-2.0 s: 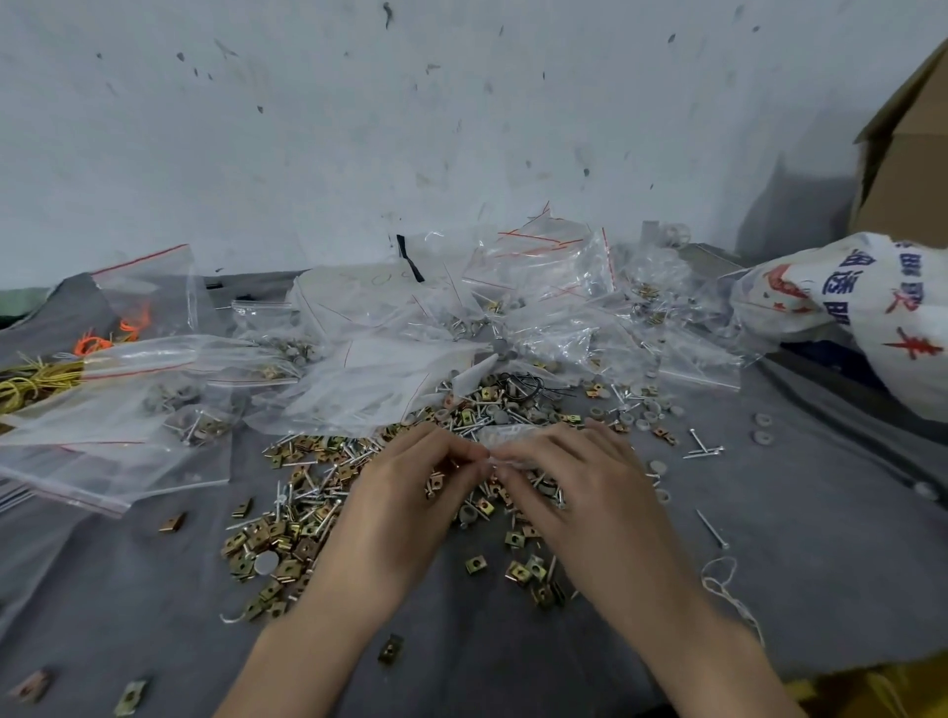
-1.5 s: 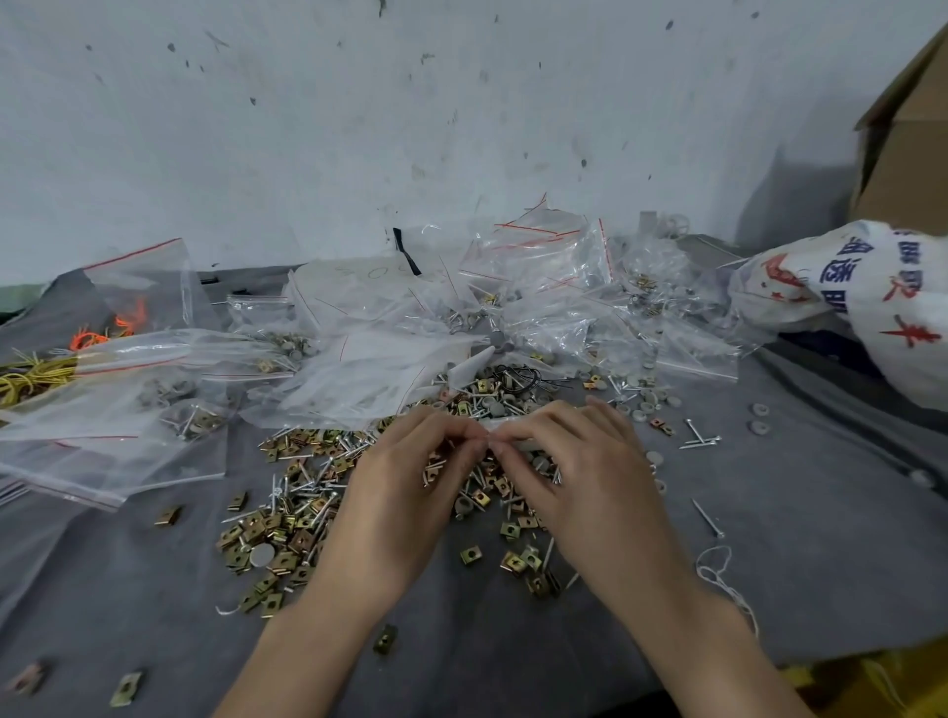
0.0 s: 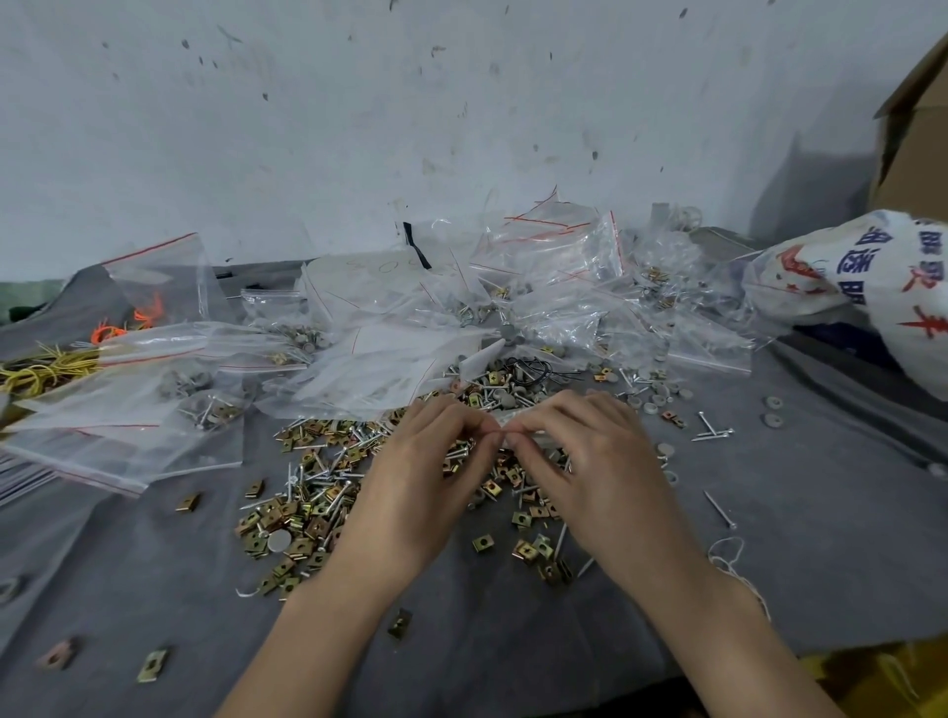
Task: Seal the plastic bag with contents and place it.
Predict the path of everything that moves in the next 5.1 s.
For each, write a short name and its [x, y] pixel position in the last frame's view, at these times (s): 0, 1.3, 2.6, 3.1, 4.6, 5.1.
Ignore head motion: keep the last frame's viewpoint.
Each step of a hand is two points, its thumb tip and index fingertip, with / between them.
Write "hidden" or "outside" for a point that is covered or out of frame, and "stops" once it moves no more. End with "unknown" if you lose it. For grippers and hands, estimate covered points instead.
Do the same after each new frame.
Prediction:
small clear zip bag filled with hardware: [505, 429] [504, 430] [504, 424] [503, 423] [480, 423] [498, 426]
left hand: [499, 438]/[496, 437] [492, 431]/[493, 429] [496, 431]/[498, 425] [498, 426]/[492, 427] [450, 407]/[448, 416] [484, 419]/[486, 416]
right hand: [512, 439]/[511, 429] [513, 432]/[510, 421] [513, 435]/[510, 426] [510, 430]/[509, 429] [507, 415]/[505, 416] [514, 419]/[513, 419]

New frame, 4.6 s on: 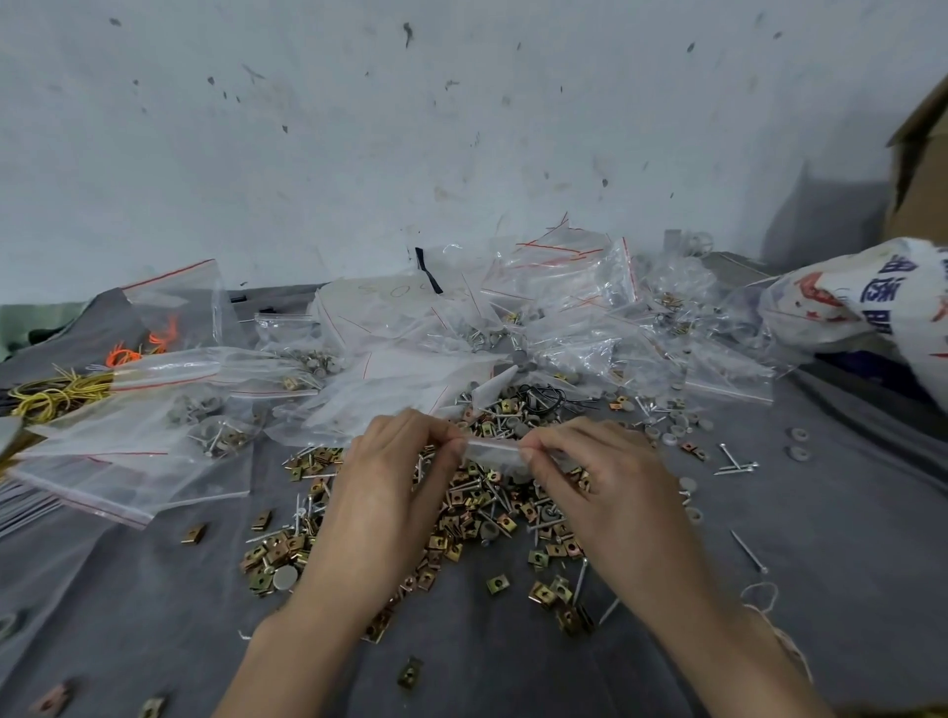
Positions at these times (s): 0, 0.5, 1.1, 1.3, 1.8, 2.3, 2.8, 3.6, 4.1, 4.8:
small clear zip bag filled with hardware: [496, 457] [516, 460] [519, 460] [520, 463] [521, 458] [529, 461] [525, 459] [536, 450] [554, 457] [538, 471]
left hand: [466, 440]/[463, 450] [501, 454]/[502, 450] [514, 459]/[514, 459] [510, 453]/[510, 455] [514, 454]/[511, 435] [508, 441]/[513, 446] [486, 435]/[496, 439] [520, 434]/[516, 417] [543, 448]/[541, 440] [531, 439]/[528, 434]
right hand: [524, 450]/[522, 450] [532, 453]/[531, 454] [528, 452]/[527, 452] [532, 447]/[533, 449] [537, 447]/[535, 450] [549, 443]/[546, 448] [560, 439]/[555, 443] [568, 434]/[565, 431] [551, 425]/[550, 441] [539, 424]/[545, 444]

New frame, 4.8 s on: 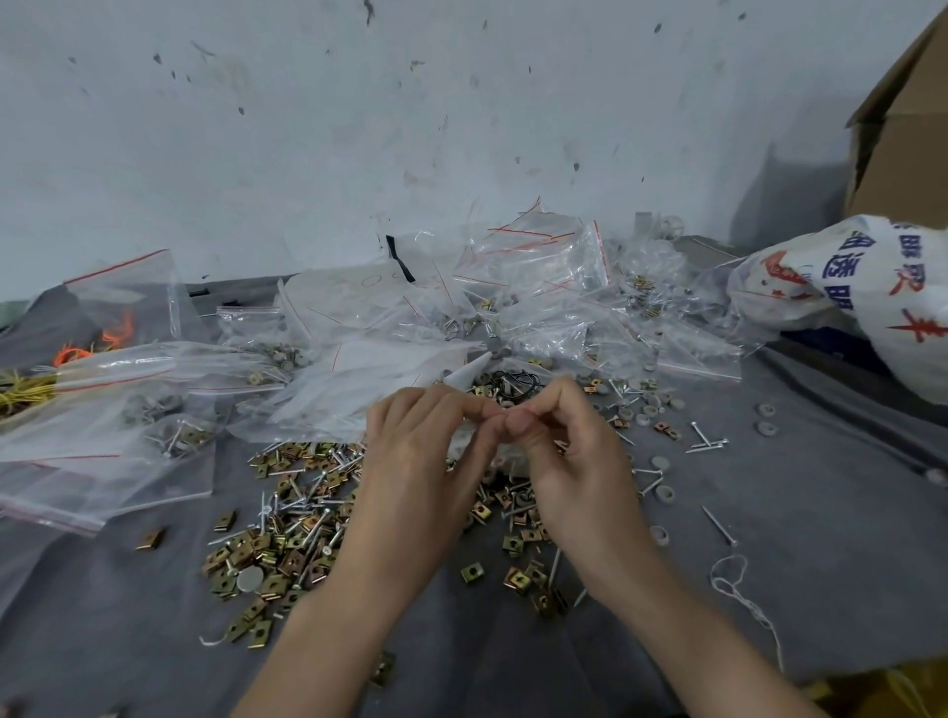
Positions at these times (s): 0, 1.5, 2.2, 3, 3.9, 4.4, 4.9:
small clear zip bag filled with hardware: [508, 456] [588, 445] [530, 462] [543, 451] [529, 412] [484, 420] [423, 365]
left hand: [500, 423]/[497, 419] [370, 402]/[378, 412] [517, 409]/[516, 397] [533, 389]/[538, 398] [497, 410]/[498, 416] [463, 380]/[465, 373] [392, 295]/[404, 319]
right hand: [507, 408]/[514, 428] [630, 352]/[602, 360] [525, 381]/[505, 379] [555, 367]/[531, 369] [569, 303]/[537, 328] [513, 281]/[478, 327] [531, 283]/[498, 268]

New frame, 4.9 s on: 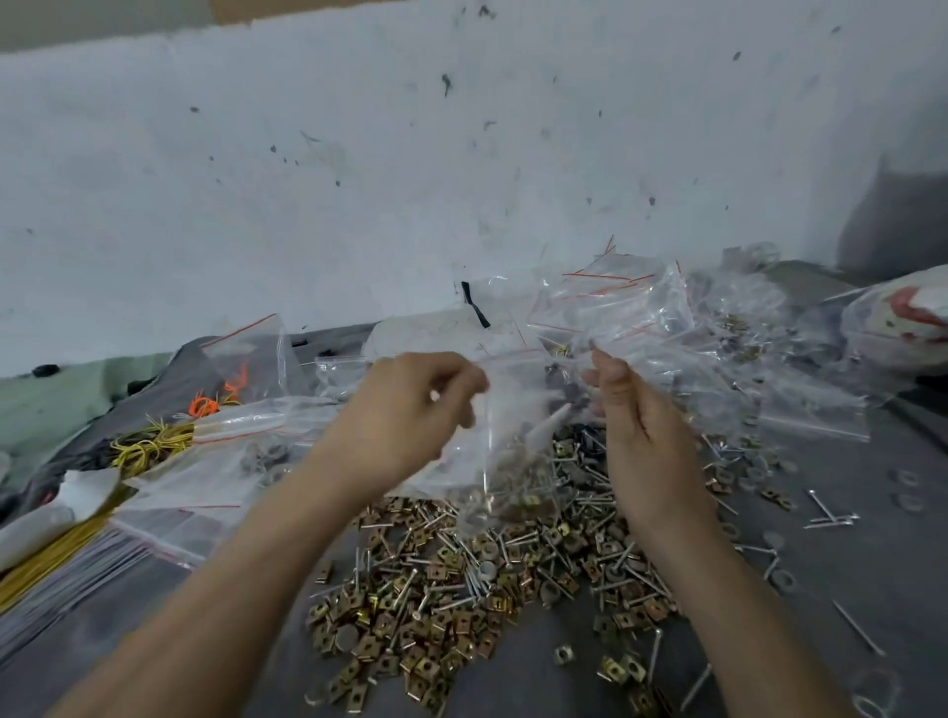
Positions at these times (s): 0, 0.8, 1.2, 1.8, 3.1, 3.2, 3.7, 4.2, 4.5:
small clear zip bag filled with hardware: [511, 441] [366, 406] stops
empty clear zip bag with red strip: hidden hidden hidden [442, 416] [533, 416] [534, 432] [549, 429] [542, 460] [542, 463]
left hand: [479, 368]/[490, 389] [403, 421]/[404, 433] [402, 408]/[397, 409] [413, 387]/[405, 408] [425, 385]/[450, 394] [425, 398]/[451, 411] [538, 416]/[532, 372] [551, 429]/[551, 428] [548, 440]/[550, 443]
right hand: [620, 361]/[582, 338] [580, 415]/[579, 389] [579, 419]/[573, 395] [575, 409]/[564, 387] [642, 398]/[591, 414] [610, 414]/[584, 434] [576, 425]/[555, 427] [556, 446]/[544, 422] [553, 449]/[545, 440]

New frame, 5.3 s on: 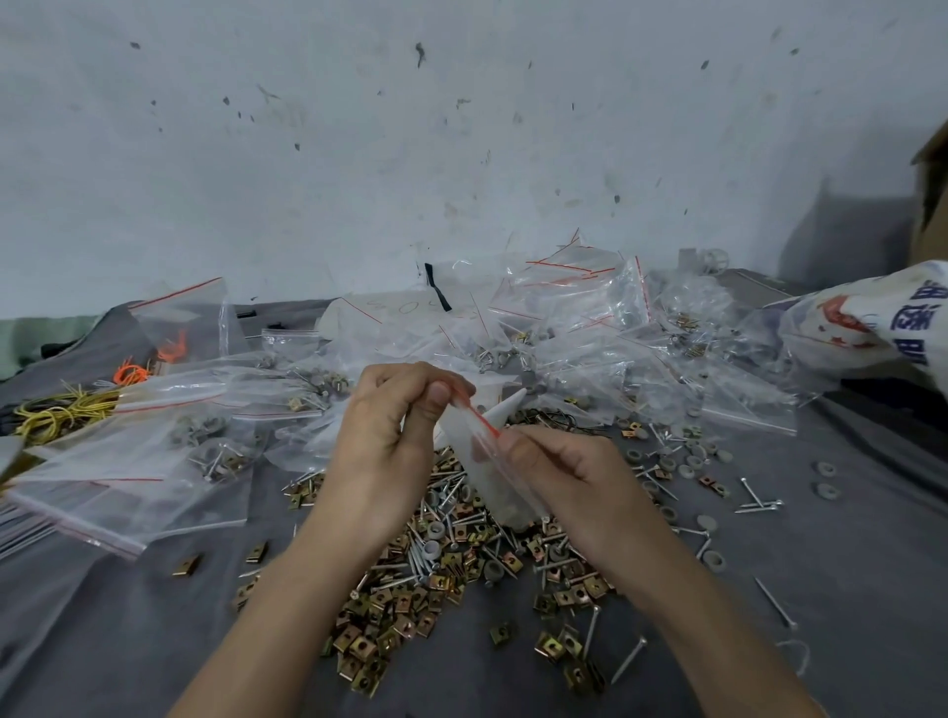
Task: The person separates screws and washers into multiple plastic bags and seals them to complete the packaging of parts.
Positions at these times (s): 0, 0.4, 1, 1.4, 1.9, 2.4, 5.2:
empty clear zip bag with red strip: [492, 459] [500, 429] [508, 455] [500, 442] [503, 466] [517, 478] [463, 502]
left hand: [442, 379]/[471, 398] [510, 402]/[491, 364] [500, 414]/[508, 435] [459, 413]/[454, 438] [458, 430]/[473, 460] [480, 449]/[473, 433] [546, 502]/[545, 430]
right hand: [504, 437]/[468, 441] [509, 413]/[514, 431] [509, 425]/[518, 422] [534, 421]/[540, 415] [438, 550]/[480, 377] [483, 514]/[512, 410] [539, 460]/[568, 373]

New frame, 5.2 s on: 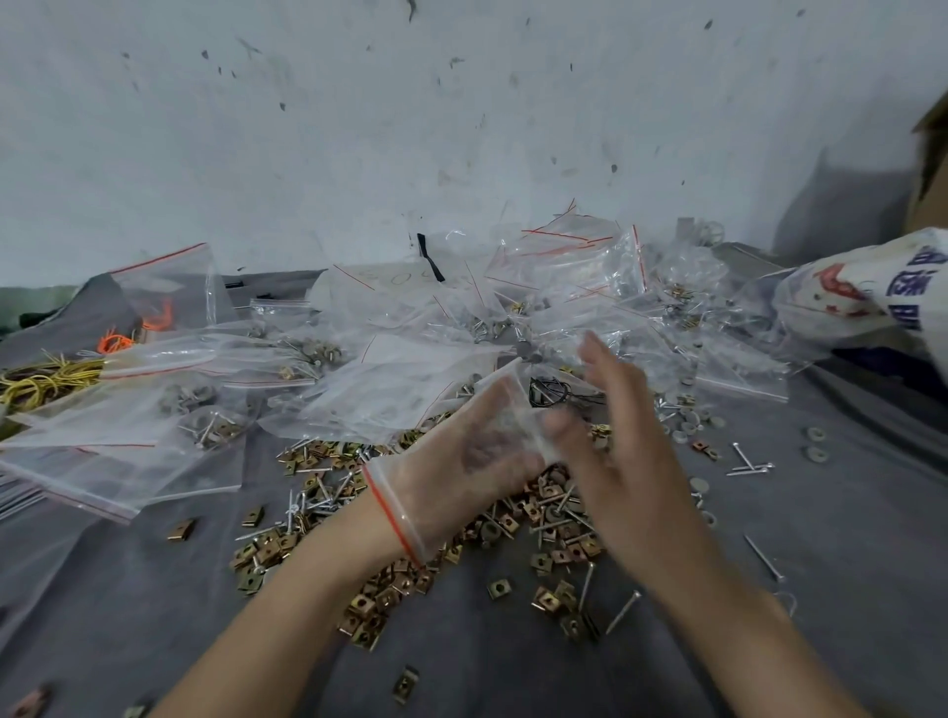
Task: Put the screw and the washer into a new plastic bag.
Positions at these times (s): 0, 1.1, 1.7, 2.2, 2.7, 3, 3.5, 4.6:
empty clear zip bag with red strip: [462, 462] [476, 468] [482, 479] [557, 428] [529, 445] [521, 461] [525, 465] [551, 446]
left hand: [545, 462]/[545, 390] [530, 440]/[542, 444] unknown
right hand: [541, 417]/[568, 333] [563, 397]/[540, 413] [556, 427]/[542, 443] [636, 414]/[619, 428] [471, 531]/[518, 362] [472, 527]/[481, 376] [468, 532]/[480, 405] [484, 484]/[495, 390]

